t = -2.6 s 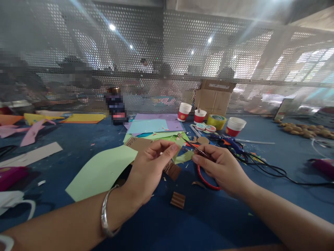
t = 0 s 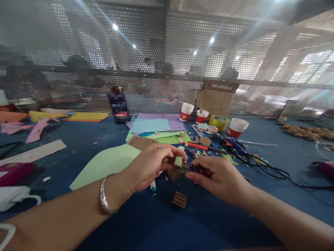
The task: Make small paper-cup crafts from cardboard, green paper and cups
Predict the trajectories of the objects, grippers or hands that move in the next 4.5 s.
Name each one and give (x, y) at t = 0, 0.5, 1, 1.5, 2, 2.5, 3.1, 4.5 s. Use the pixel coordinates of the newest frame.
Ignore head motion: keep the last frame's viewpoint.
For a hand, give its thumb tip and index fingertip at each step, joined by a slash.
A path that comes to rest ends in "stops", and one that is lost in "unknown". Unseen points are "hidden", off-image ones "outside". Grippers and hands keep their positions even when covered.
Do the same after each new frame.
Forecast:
red-handled scissors: (198, 169) (199, 168) (201, 165) (204, 168) (207, 170) (206, 171) (205, 170) (204, 169)
pointed light green paper piece: (179, 160) (180, 161) (179, 158) (182, 155) (190, 157) (184, 158) (177, 145) (179, 148)
left hand: (176, 154)/(187, 157) (175, 145)/(187, 155) (176, 146)/(185, 150) (175, 146)/(183, 145) (184, 165)/(185, 167) (190, 157)/(184, 160) (178, 143)/(176, 146) (180, 144)/(179, 150)
right hand: (186, 174)/(194, 177) (188, 172)/(196, 177) (190, 167)/(197, 171) (188, 163)/(192, 167) (192, 163)/(196, 164) (191, 159)/(195, 166) (195, 152)/(198, 167) (194, 154)/(200, 170)

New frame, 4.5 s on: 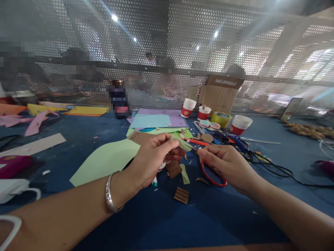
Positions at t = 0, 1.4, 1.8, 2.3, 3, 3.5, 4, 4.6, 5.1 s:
pointed light green paper piece: (182, 144) (182, 144) (182, 144) (182, 144) (182, 144) (183, 144) (182, 144) (176, 141) (180, 142)
left hand: (183, 139)/(181, 145) (184, 144)/(183, 144) (184, 145)/(182, 145) (184, 144)/(182, 145) (187, 143)/(184, 146) (187, 141)/(183, 145) (186, 141)/(184, 147) (179, 137)/(175, 142) (185, 141)/(180, 144)

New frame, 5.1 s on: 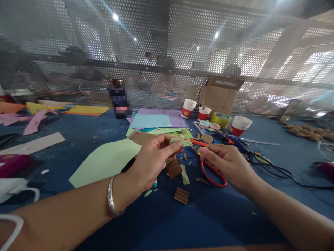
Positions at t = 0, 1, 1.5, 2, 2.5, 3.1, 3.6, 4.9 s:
red-handled scissors: (207, 167) (207, 167) (207, 167) (208, 167) (204, 163) (208, 174) stops
small corrugated cardboard square: (181, 196) (181, 196) (181, 196) (181, 196) (181, 196) (181, 196) (181, 196) (191, 170)
pointed light green paper piece: (180, 142) (185, 146) (186, 147) (183, 144) (185, 153) (191, 160) (190, 163) (197, 184)
left hand: (185, 141)/(181, 145) (189, 146)/(184, 147) (190, 147)/(181, 147) (183, 139)/(181, 146) (186, 153)/(184, 147) (190, 156)/(190, 149) (189, 157)/(189, 153) (190, 176)/(192, 171)
right hand: (199, 148)/(204, 164) (198, 150)/(204, 166) (198, 149)/(205, 165) (196, 150)/(203, 158) (196, 163)/(203, 165) (198, 161)/(200, 168) (194, 159)/(201, 172) (199, 172)/(210, 177)

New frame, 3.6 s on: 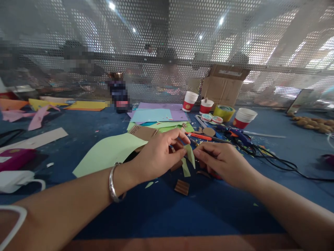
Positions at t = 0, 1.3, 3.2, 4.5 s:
blue hot glue gun: (241, 137) (241, 137) hidden (223, 123)
small corrugated cardboard square: (182, 188) (191, 163) (167, 124) (175, 133)
pointed light green paper piece: (190, 155) (197, 176) stops
left hand: (188, 150)/(189, 145) (190, 168)/(192, 163) (168, 121)/(169, 125) (177, 138)/(178, 126)
right hand: (194, 151)/(201, 165) (199, 164)/(210, 170) unknown

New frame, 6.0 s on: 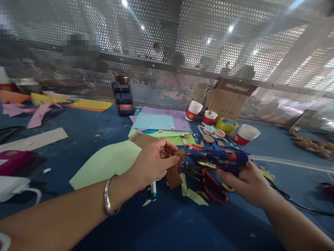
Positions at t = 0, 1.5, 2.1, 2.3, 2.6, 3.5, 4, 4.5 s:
blue hot glue gun: (223, 160) (219, 162) (219, 163) (220, 162) (221, 162) (234, 153) (232, 164) (232, 164)
right hand: (218, 168)/(215, 173) (218, 170)/(213, 168) (218, 168)/(216, 171) (220, 170)/(219, 172) (219, 169)/(219, 173) (224, 149)/(233, 161) (222, 151)/(229, 156) (188, 184)/(185, 178)

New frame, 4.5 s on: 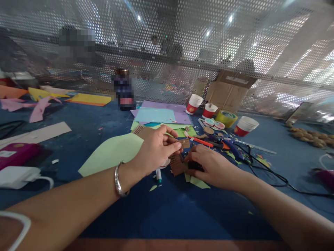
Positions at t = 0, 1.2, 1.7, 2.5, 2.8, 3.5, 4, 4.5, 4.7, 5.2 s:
small corrugated cardboard square: (184, 144) (185, 144) (185, 144) (184, 152) (184, 153) (185, 155) (185, 157) (185, 157) (186, 155) hidden
short light green paper strip: (187, 176) (188, 177) (192, 158) (191, 155) (191, 155) (191, 156) (192, 155) (192, 151) stops
left hand: (183, 144)/(177, 137) (183, 144)/(177, 137) (182, 144)/(178, 137) (188, 154)/(186, 147) (186, 156)/(187, 149) (187, 158)/(189, 151) (188, 161)/(189, 152) (188, 159)/(187, 148) (190, 157)/(186, 147) (192, 158)/(187, 150)
right hand: (191, 171)/(188, 166) (190, 169)/(188, 166) (200, 155)/(198, 157) (198, 151)/(197, 152) (199, 151)/(198, 152) (199, 151)/(198, 152) (198, 150)/(198, 152) (198, 150)/(198, 147) (196, 153)/(196, 153) (194, 153)/(196, 158)

